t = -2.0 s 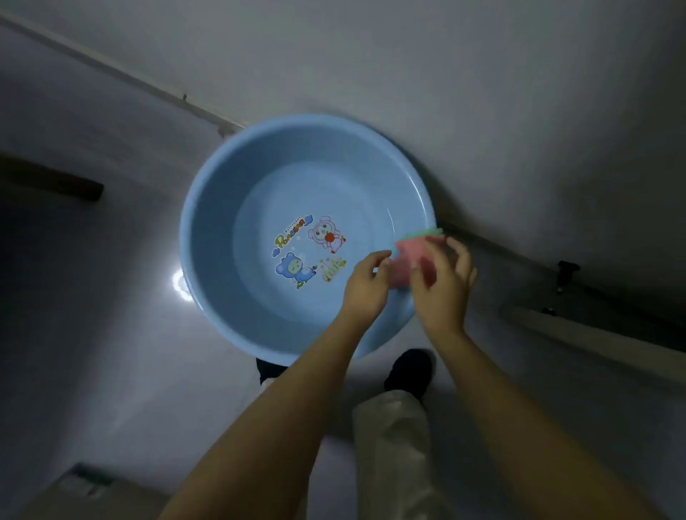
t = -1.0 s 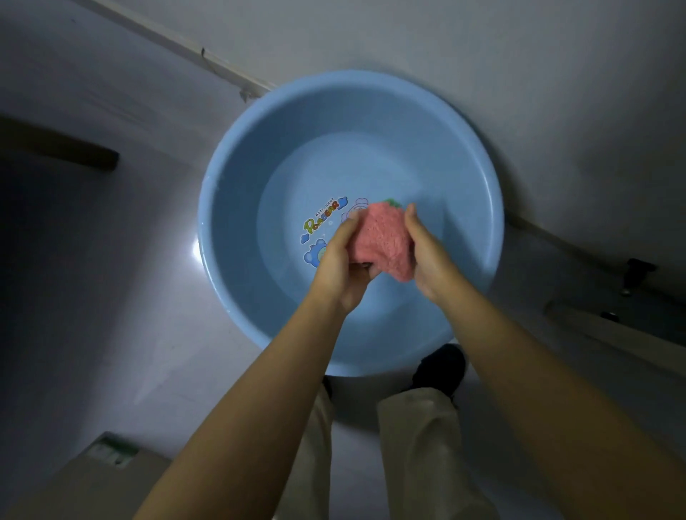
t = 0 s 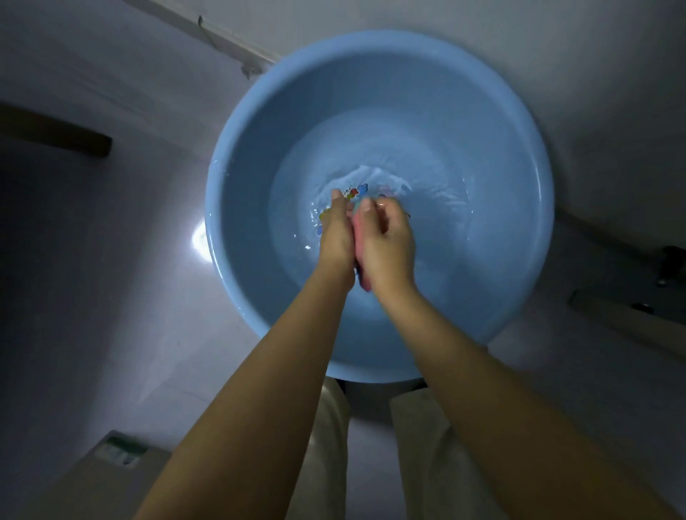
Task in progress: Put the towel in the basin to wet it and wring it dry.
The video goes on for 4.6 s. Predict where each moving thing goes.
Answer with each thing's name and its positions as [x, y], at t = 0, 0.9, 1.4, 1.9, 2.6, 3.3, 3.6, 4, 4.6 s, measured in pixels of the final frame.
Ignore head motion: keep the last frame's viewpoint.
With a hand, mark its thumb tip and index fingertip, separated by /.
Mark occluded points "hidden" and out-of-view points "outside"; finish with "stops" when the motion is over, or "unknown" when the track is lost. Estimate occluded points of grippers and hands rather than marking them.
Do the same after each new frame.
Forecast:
pink and green towel: [360, 236] [358, 221] [382, 226] [395, 225] [389, 218] [395, 224] [384, 223] [379, 228] hidden
left hand: [340, 192]/[373, 214] [348, 195]/[367, 214] [345, 207]/[346, 202] [372, 195]/[397, 201] [377, 195]/[388, 184] [377, 184]/[382, 171] [371, 181]/[374, 158] [362, 192]/[371, 173] unknown
right hand: [365, 203]/[360, 216] [372, 184]/[355, 205] [423, 195]/[424, 207] [422, 187]/[409, 197] [400, 173]/[380, 201] [405, 192]/[387, 198] [396, 179]/[374, 237] [390, 189]/[365, 231] unknown

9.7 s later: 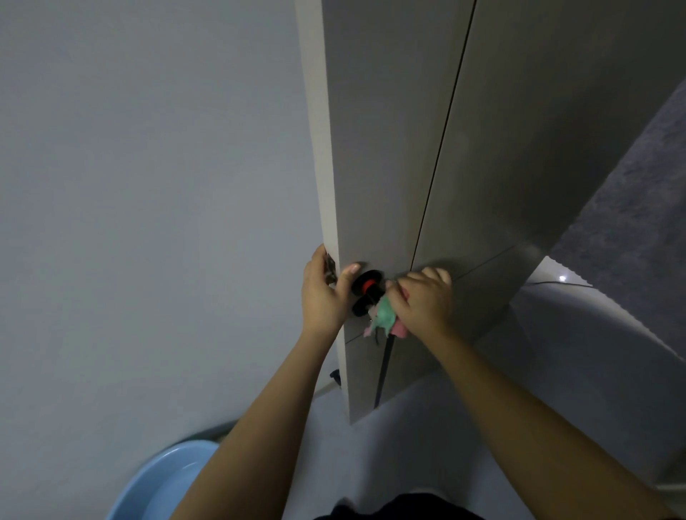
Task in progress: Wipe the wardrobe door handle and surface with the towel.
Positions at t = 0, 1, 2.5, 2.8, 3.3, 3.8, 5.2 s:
pink and green towel: [389, 316] [427, 312] [433, 315] [450, 302] [411, 313] [427, 325] outside
grey door with black handles: [461, 177] [480, 182] [489, 187] [485, 190] [483, 197] [489, 210] outside
left hand: [357, 260]/[346, 247] [370, 275]/[354, 254] [380, 283]/[363, 274] [380, 282]/[361, 274] [383, 280]/[357, 265] [390, 298]/[366, 282] outside
right hand: [393, 278]/[403, 297] [428, 272]/[434, 288] [439, 307]/[432, 307] [448, 292]/[444, 301] [408, 304]/[420, 312] [437, 311]/[427, 319] outside

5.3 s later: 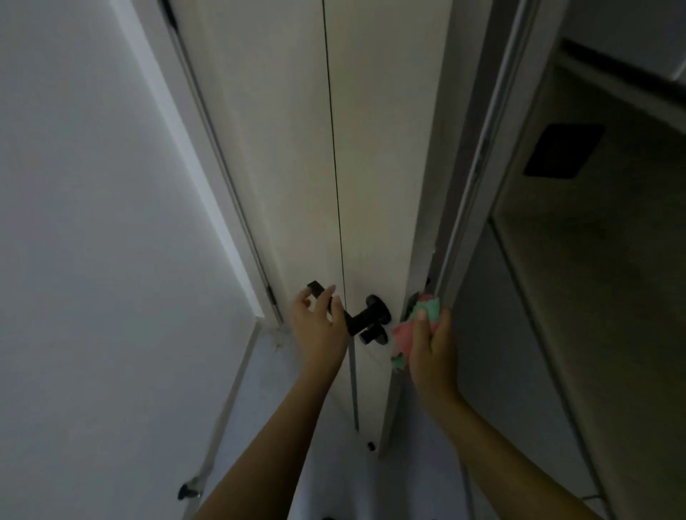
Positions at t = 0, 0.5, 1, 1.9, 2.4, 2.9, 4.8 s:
pink and green towel: [414, 325] [418, 278] [419, 256] [412, 248] [379, 246] [382, 250] [443, 259]
grey door with black handles: [338, 193] [362, 158] [375, 150] [366, 153] [361, 153] [357, 153] [365, 156]
left hand: [332, 296]/[330, 285] [382, 260]/[384, 268] [375, 238]/[385, 241] [371, 232]/[371, 239] [361, 224]/[373, 233] [363, 230]/[373, 238] [390, 242]/[390, 245]
right hand: [420, 307]/[418, 310] [420, 267]/[420, 266] [417, 242]/[422, 259] [377, 236]/[377, 253] [378, 238]/[389, 252] [377, 238]/[393, 256] [431, 250]/[440, 270]

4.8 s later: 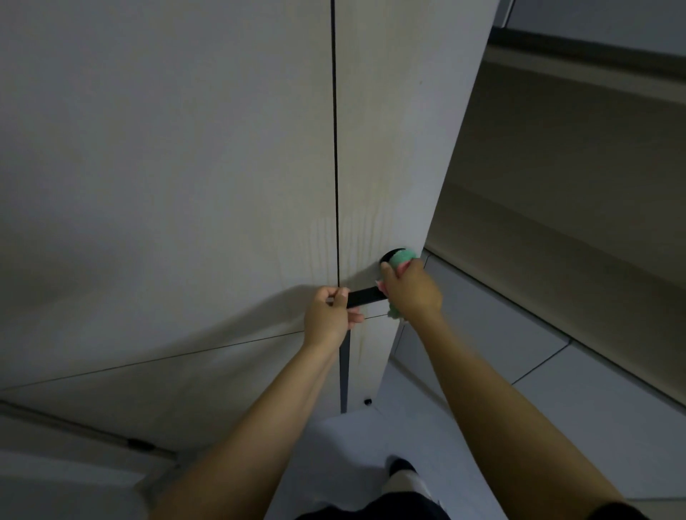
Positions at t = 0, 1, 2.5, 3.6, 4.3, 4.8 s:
pink and green towel: [400, 266] [402, 265] [409, 278] [509, 370] outside outside
grey door with black handles: [230, 204] [225, 199] [225, 205] [258, 283] [249, 505] outside
left hand: [341, 287]/[348, 291] [341, 292]/[349, 296] [341, 295]/[348, 298] [407, 371]/[365, 389] outside unknown
right hand: [386, 265]/[400, 278] [384, 267]/[396, 294] [402, 275]/[402, 292] [491, 355]/[504, 373] outside outside

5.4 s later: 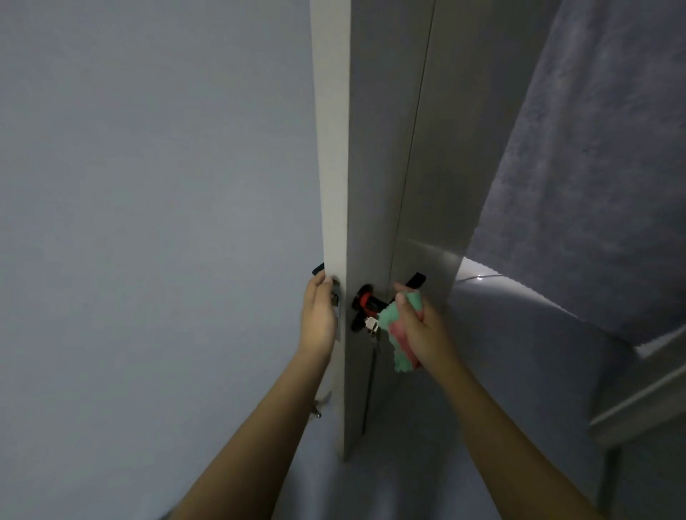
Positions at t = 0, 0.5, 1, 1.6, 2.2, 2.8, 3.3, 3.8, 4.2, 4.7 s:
pink and green towel: [401, 331] [408, 306] [435, 271] [451, 49] outside outside hidden hidden hidden hidden
grey door with black handles: [413, 188] [421, 162] [421, 162] [421, 162] [421, 162] outside outside outside outside outside
left hand: [333, 274]/[342, 268] [400, 291]/[399, 284] [425, 224]/[427, 225] outside outside unknown
right hand: [398, 294]/[391, 283] [412, 260]/[389, 250] [444, 231]/[429, 241] [454, 61]/[469, 16] outside outside unknown

